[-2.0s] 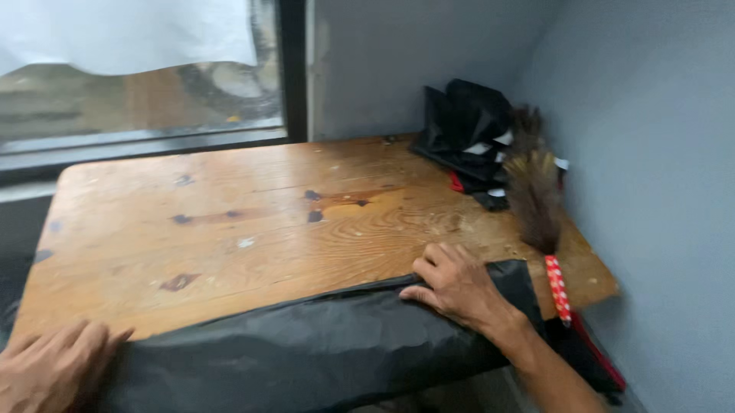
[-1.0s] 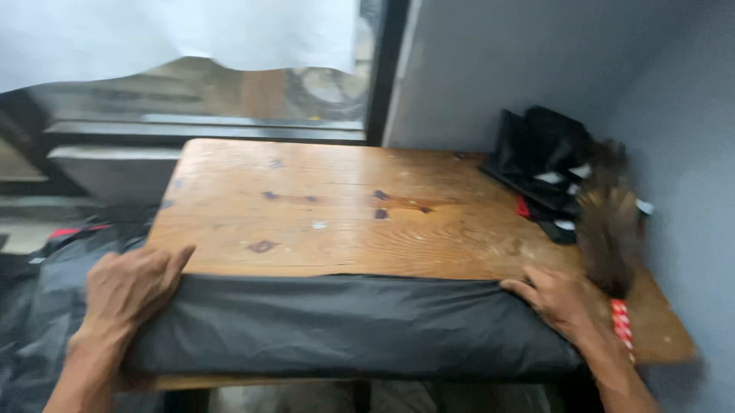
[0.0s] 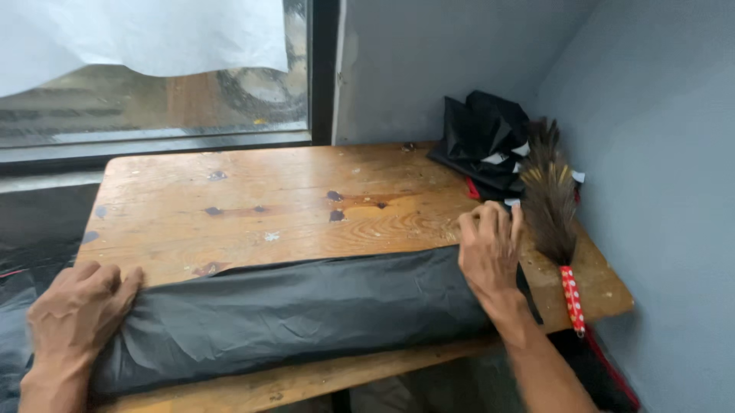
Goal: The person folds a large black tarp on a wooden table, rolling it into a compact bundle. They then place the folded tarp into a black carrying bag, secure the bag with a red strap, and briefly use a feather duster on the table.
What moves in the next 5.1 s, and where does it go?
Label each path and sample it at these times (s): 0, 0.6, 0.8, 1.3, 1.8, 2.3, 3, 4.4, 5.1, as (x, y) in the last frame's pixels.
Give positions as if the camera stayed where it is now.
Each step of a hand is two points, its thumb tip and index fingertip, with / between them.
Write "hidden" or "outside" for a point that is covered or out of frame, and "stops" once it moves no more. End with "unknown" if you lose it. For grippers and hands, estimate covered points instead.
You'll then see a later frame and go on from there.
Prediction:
left hand: (134, 276)/(108, 294) (137, 268)/(110, 277) (185, 249)/(180, 247) (260, 278)/(240, 287) (185, 303)/(158, 293) (163, 285)/(138, 297) (131, 280)/(110, 283) (317, 265)/(301, 271) (309, 260)/(293, 272)
right hand: (471, 224)/(467, 228) (384, 269)/(388, 272) (380, 273)/(386, 271) (384, 269)/(397, 271) (446, 264)/(469, 265) (446, 252)/(452, 261) (443, 246)/(463, 258) (443, 240)/(465, 245) (326, 296)/(349, 254)

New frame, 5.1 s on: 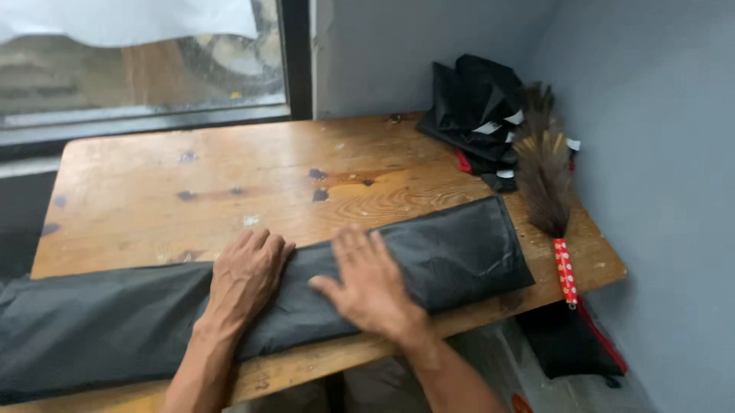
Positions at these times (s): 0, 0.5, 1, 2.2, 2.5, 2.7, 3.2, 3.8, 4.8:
left hand: (292, 244)/(275, 257) (291, 243)/(276, 256) (245, 242)/(220, 261) (252, 303)/(230, 256) (144, 303)/(127, 262) (139, 299)/(120, 256) (259, 289)/(250, 245) (275, 299)/(252, 246) (281, 297)/(257, 243)
right hand: (310, 281)/(334, 235) (422, 243)/(444, 214) (445, 239)/(458, 212) (448, 237)/(463, 211) (446, 242)/(458, 210) (443, 239)/(458, 211) (443, 241)/(459, 212) (303, 271)/(341, 214) (426, 247)/(445, 207)

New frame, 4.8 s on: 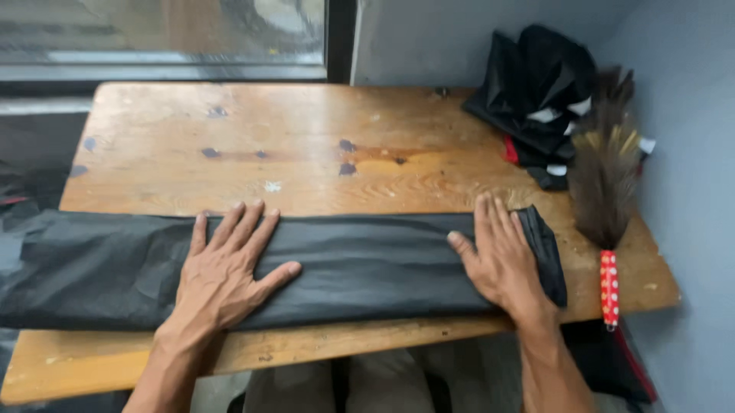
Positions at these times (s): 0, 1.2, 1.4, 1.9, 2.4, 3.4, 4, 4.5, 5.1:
long folded black tarp: (287, 272) (299, 269) (305, 271) (295, 268) (290, 269) (288, 270) (300, 270) (300, 271) (290, 273)
left hand: (294, 270)/(276, 211) (251, 266)/(239, 216) (154, 251)/(142, 202) (147, 244)/(139, 196) (300, 270)/(293, 221) (297, 270)/(293, 223) (246, 263)/(242, 216) (167, 258)/(167, 202) (335, 281)/(323, 230)
right hand: (455, 239)/(483, 198) (389, 249)/(407, 206) (389, 249)/(408, 206) (387, 249)/(407, 207) (378, 246)/(405, 201) (440, 251)/(474, 207) (482, 242)/(515, 210) (483, 248)/(520, 216) (477, 244)/(523, 212)

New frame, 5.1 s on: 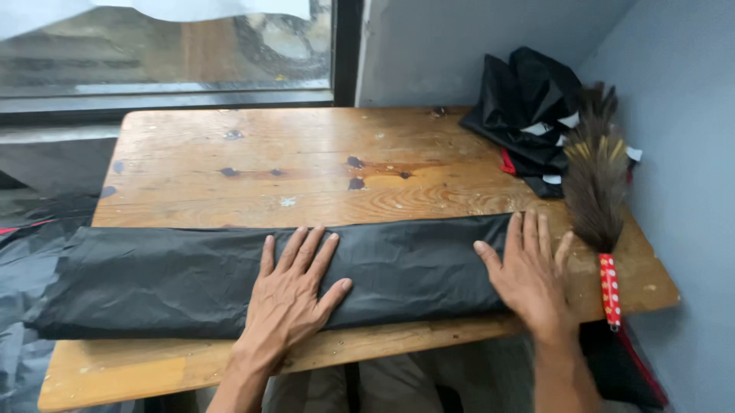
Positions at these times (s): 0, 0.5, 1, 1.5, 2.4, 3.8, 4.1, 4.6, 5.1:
long folded black tarp: (304, 278) (309, 277) (311, 279) (314, 282) (318, 273) (306, 256) stops
left hand: (348, 284)/(335, 236) (341, 288)/(332, 235) (351, 287)/(339, 235) (316, 281)/(309, 235) (198, 260)/(207, 219) (151, 315)/(178, 272) (165, 322)/(176, 295) (162, 319)/(179, 298) (341, 245)/(324, 208)
right hand: (478, 246)/(519, 216) (315, 295)/(343, 237) (454, 262)/(474, 218) (498, 251)/(517, 219) (491, 246)/(473, 214) (506, 292)/(482, 258) (483, 297)/(476, 266) (363, 221)/(395, 179) (357, 237)/(390, 195)

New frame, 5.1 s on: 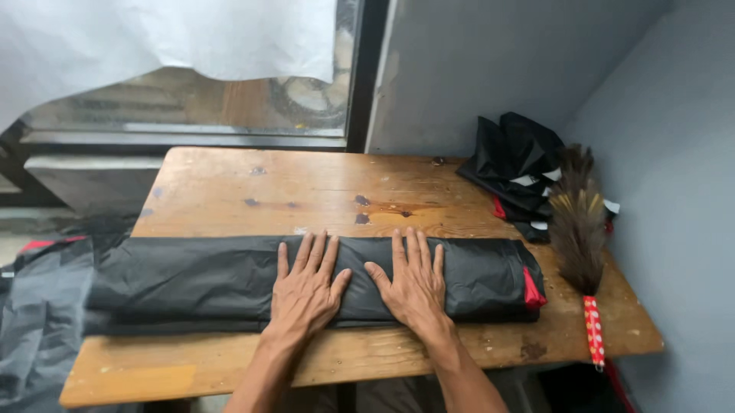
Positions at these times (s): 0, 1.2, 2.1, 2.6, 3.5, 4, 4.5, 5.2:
long folded black tarp: (322, 283) (315, 282) (328, 288) (320, 289) (337, 287) (338, 292) stops
left hand: (351, 273)/(337, 239) (352, 277)/(339, 242) (223, 273)/(188, 241) (310, 283)/(281, 241) (287, 287)/(288, 245) (328, 296)/(292, 246) (330, 299)/(293, 244) (218, 276)/(154, 244)
right hand: (365, 266)/(396, 232) (455, 263)/(497, 247) (460, 268)/(500, 251) (459, 267)/(499, 255) (271, 279)/(313, 242) (426, 269)/(461, 243) (466, 277)/(502, 252) (463, 278)/(498, 254)

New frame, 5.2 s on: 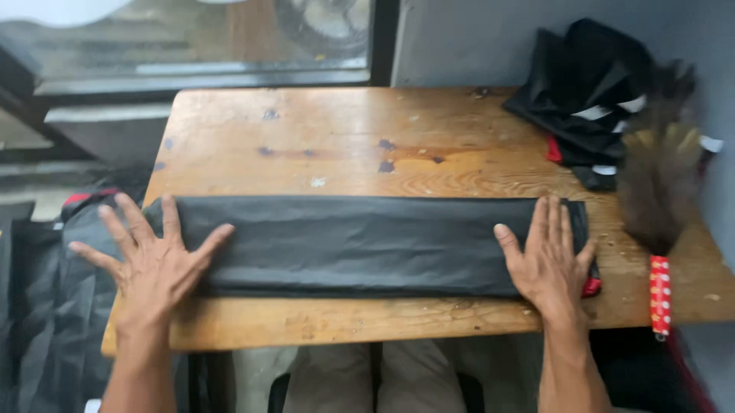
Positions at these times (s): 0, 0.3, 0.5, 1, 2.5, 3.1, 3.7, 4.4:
left hand: (229, 228)/(162, 195) (377, 320)/(373, 208) (373, 307)/(374, 227) (352, 255)/(323, 197) (346, 279)/(320, 206) (247, 238)/(173, 203) (340, 209)/(304, 172) (204, 198)/(141, 186)
right hand: (500, 228)/(546, 199) (502, 230)/(546, 200) (501, 230)/(544, 199) (501, 227)/(546, 199) (485, 227)/(522, 193) (482, 227)/(521, 192) stops

